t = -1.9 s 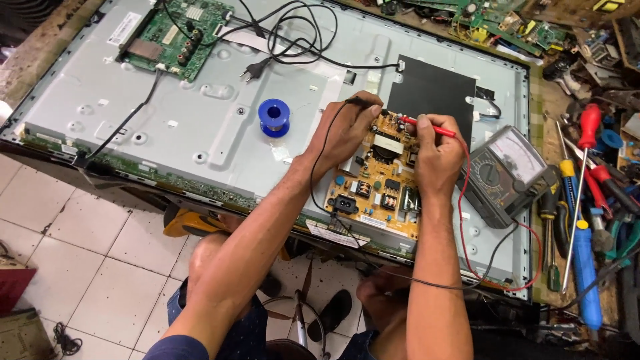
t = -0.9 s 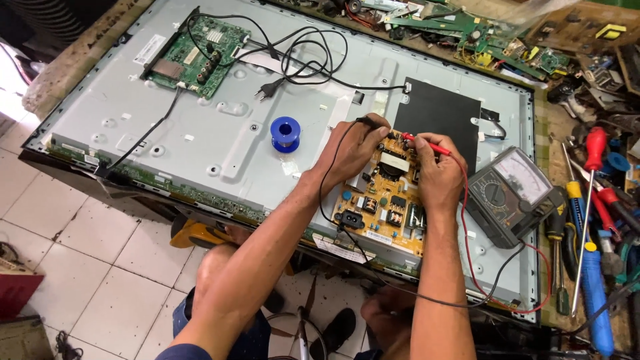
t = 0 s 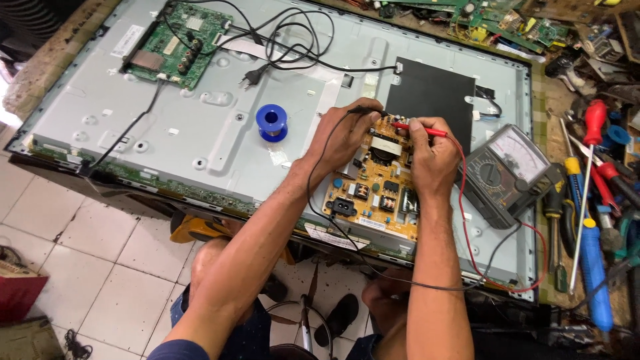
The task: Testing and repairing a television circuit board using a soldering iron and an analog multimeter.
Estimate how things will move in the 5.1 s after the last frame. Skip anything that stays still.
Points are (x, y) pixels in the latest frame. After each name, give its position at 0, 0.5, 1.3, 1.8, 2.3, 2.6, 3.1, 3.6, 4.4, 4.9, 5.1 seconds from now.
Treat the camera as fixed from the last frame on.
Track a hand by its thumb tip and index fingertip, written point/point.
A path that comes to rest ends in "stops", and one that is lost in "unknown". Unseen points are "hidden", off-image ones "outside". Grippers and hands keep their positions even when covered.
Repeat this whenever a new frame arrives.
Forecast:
black multimeter probe: (368, 110) (367, 109) (350, 107) (352, 111) stops
left hand: (375, 112)/(384, 109) (376, 111)/(384, 108) (362, 106)/(373, 102) (363, 112)/(375, 109) (364, 114)/(376, 111) (363, 107)/(375, 102) (364, 109)/(375, 105) (364, 108)/(374, 105) (365, 109)/(376, 108) (366, 113)/(379, 110) (367, 113)/(379, 111)
right hand: (414, 121)/(409, 126) (413, 122)/(408, 126) (408, 120)/(405, 118) (400, 122)/(399, 118) (399, 124)/(397, 118) (411, 121)/(406, 121) (404, 122)/(399, 126) (410, 120)/(405, 122) (400, 120)/(398, 115) stops

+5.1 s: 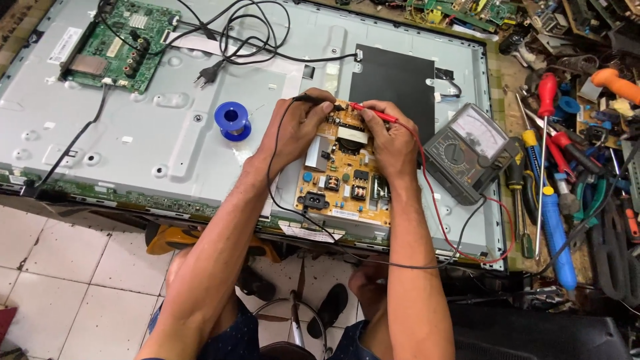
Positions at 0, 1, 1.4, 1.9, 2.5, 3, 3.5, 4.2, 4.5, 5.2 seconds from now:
red multimeter probe: (375, 113) (379, 114) (377, 116) (390, 112) (388, 113) (385, 116) (385, 116) (384, 117) (372, 117) (369, 115)
left hand: (328, 103)/(341, 100) (325, 98)/(337, 92) (324, 96)/(337, 93) (326, 97)/(337, 93) (328, 99)/(341, 92) (333, 103)/(344, 96) (337, 105)/(347, 97) (315, 91)/(327, 87) (315, 93)/(325, 91) (317, 94)/(327, 96)
right hand: (362, 112)/(360, 106) (372, 109)/(366, 110) (367, 110)/(362, 111) (383, 105)/(376, 106) (382, 106)/(376, 108) (374, 108)/(369, 113) (375, 109)/(370, 112) (375, 111)/(370, 112) (360, 113)/(357, 108) (355, 113)/(353, 107)

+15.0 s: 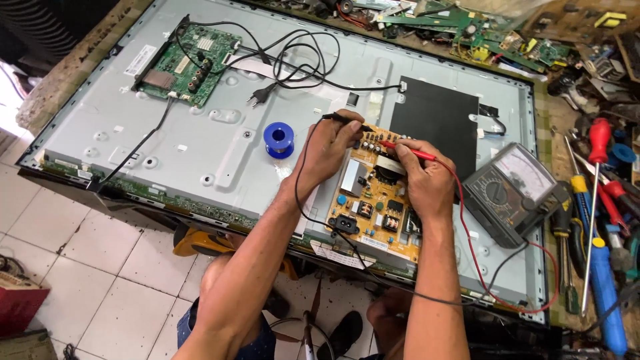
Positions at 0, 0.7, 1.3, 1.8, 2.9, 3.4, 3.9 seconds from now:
left hand: (356, 121)/(365, 122) (354, 117)/(363, 118) (355, 119)/(364, 122) (354, 118)/(363, 119) (353, 117)/(356, 121) stops

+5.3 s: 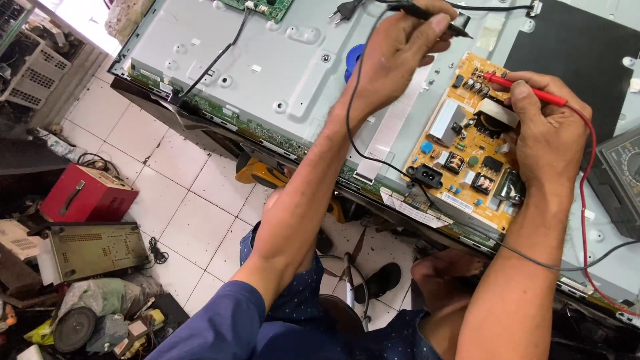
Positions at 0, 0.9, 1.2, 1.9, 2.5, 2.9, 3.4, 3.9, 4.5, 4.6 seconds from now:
black multimeter probe: (428, 16) (448, 41) (448, 42) (445, 43) (447, 44) (446, 44) (451, 46) (452, 49) (459, 52) (458, 50)
left hand: (443, 21)/(453, 25) (464, 40)/(475, 42) (464, 42)/(477, 42) (462, 41)/(473, 42) (461, 42)/(472, 43) (460, 41)/(472, 44) (466, 44)/(479, 44) (465, 47)/(479, 47) (475, 53)/(489, 51) (474, 53)/(489, 51)
right hand: (516, 83)/(509, 78) (508, 84)/(502, 76) (508, 82)/(503, 74) (518, 79)/(511, 70) (507, 84)/(502, 77) (512, 81)/(506, 74) (521, 82)/(512, 79) (523, 83)/(512, 80) stops

